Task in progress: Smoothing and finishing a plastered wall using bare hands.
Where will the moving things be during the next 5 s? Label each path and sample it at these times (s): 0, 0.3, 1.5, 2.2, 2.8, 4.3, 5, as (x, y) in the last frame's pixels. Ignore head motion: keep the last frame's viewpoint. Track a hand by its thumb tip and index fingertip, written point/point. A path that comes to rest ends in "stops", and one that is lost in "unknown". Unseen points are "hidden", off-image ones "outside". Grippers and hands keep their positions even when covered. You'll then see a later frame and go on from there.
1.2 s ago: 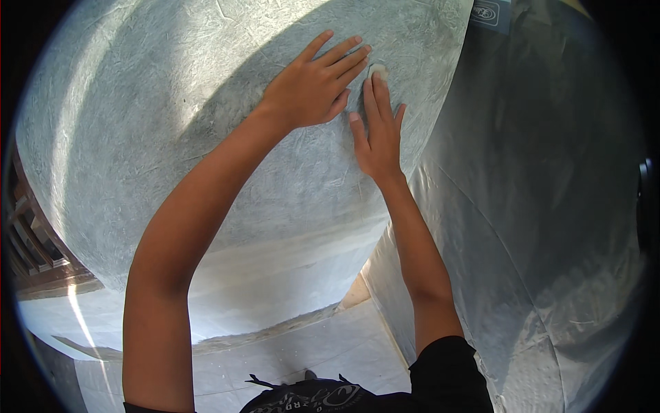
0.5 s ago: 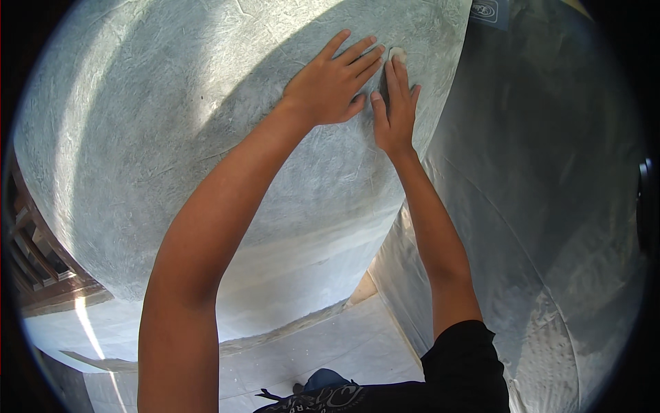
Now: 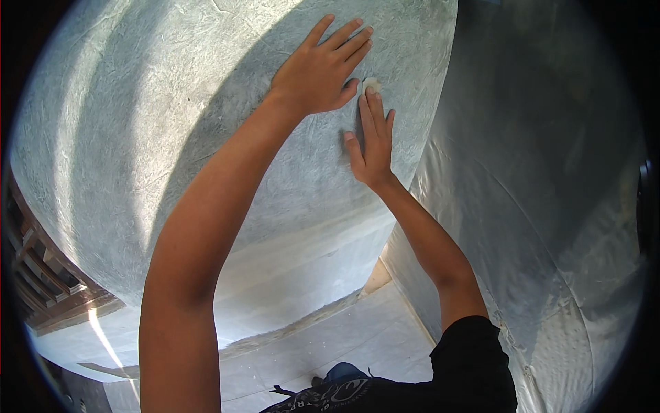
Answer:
small pale sanding pad: (371, 87) (384, 71) (390, 45) (390, 50) (380, 45) (357, 89) (366, 65)
left hand: (353, 76)/(365, 44) (354, 74)/(366, 42) (354, 76)/(366, 41) (352, 66)/(368, 39) (334, 69)/(351, 36) stops
right hand: (353, 120)/(366, 87) (361, 111)/(375, 78) (355, 98)/(373, 64) (347, 93)/(378, 60) (337, 95)/(361, 62) (336, 124)/(349, 87) (341, 112)/(355, 77)

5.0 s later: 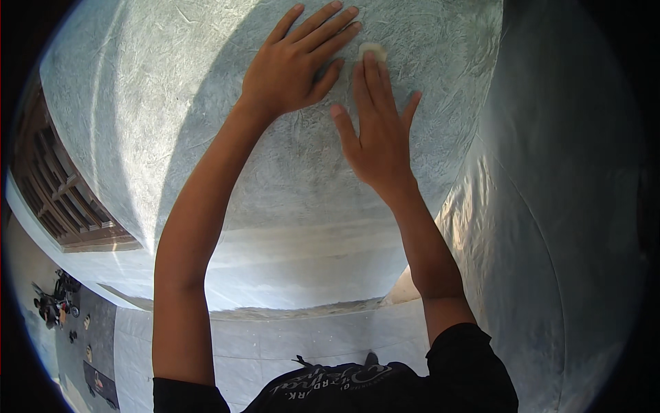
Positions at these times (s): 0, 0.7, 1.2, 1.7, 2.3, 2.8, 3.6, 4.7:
small pale sanding pad: (372, 54) (388, 31) (357, 80) (393, 25) (389, 33) (381, 78) (391, 22) (384, 62)
right hand: (336, 108)/(363, 68) (341, 100)/(368, 59) (328, 122)/(356, 77) (344, 94)/(373, 51) (344, 105)/(369, 60) (351, 123)/(372, 78) (355, 90)/(377, 45) (354, 118)/(374, 71)

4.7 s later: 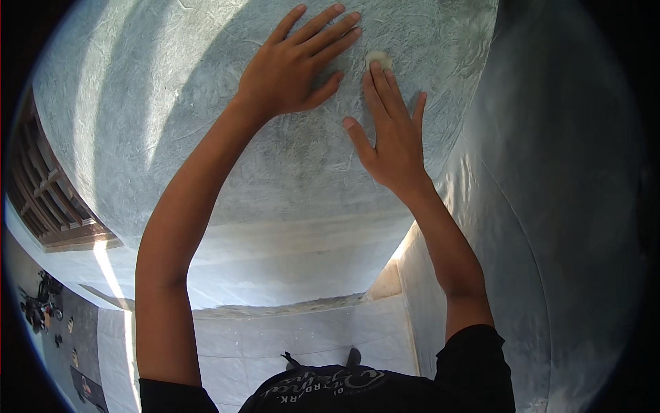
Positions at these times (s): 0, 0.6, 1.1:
small pale sanding pad: (378, 62) (388, 62) (395, 62)

